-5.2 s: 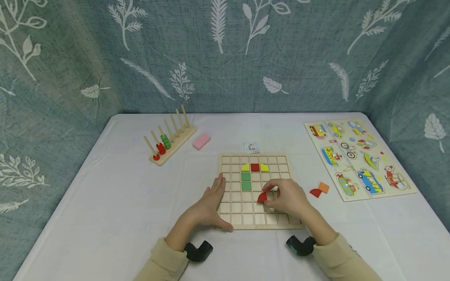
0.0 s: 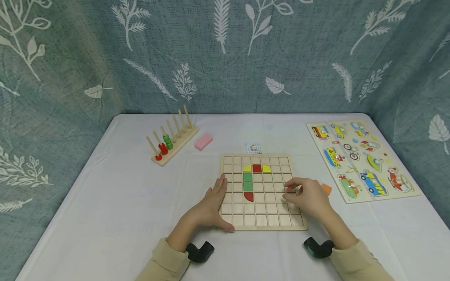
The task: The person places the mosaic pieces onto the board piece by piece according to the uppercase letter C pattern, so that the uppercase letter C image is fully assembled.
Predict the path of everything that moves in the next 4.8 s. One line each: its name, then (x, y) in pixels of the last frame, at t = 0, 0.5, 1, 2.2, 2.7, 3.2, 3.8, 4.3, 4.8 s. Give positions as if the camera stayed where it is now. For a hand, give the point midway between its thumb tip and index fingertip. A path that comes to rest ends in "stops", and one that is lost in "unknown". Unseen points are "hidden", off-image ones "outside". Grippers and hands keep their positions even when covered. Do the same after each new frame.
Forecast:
right hand: (273, 190) (286, 189) (296, 189) (312, 188) (314, 188) (315, 189) (316, 189) (317, 188) (313, 187)

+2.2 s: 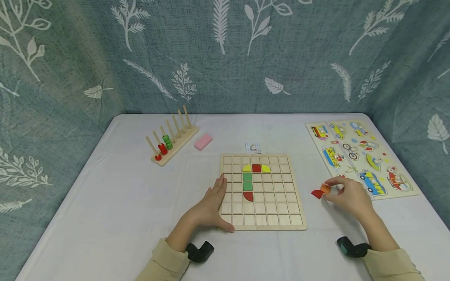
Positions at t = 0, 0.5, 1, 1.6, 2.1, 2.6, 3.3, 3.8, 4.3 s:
orange square mosaic piece: (326, 188) (325, 188) (326, 189) (326, 189) (327, 187) (322, 187) (312, 188) (306, 189) (296, 189)
right hand: (312, 188) (313, 188) (314, 189) (315, 188) (316, 188) (312, 187) (302, 188) (297, 189) (288, 189)

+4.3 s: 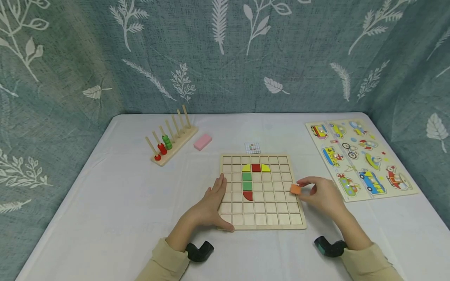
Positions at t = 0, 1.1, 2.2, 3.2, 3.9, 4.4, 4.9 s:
orange square mosaic piece: (295, 189) (281, 189) (268, 191) (259, 195) stops
right hand: (287, 188) (274, 188) (260, 190) (251, 193) stops

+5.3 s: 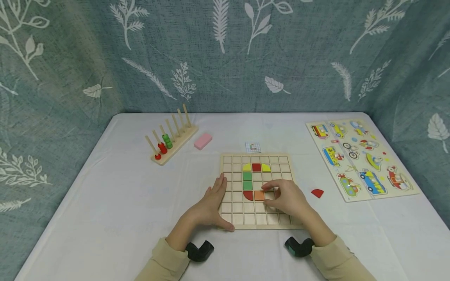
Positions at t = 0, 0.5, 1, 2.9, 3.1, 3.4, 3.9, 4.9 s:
right hand: (253, 194) (261, 193) (275, 191) (303, 191) (304, 191) (304, 192) (304, 195) (307, 198)

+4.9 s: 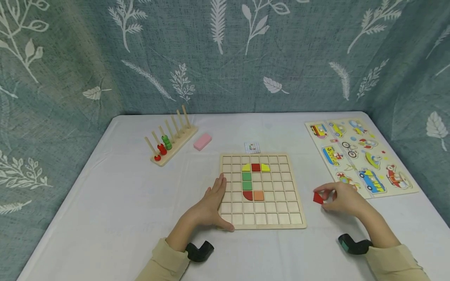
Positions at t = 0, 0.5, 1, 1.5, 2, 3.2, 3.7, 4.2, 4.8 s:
red quarter-circle mosaic piece: (318, 198) (317, 199) (317, 199) (316, 198) (308, 195) (283, 193) (274, 194) (270, 194) (268, 195)
right hand: (306, 198) (305, 198) (305, 199) (305, 197) (297, 195) (273, 195) (265, 195) (261, 195) (260, 195)

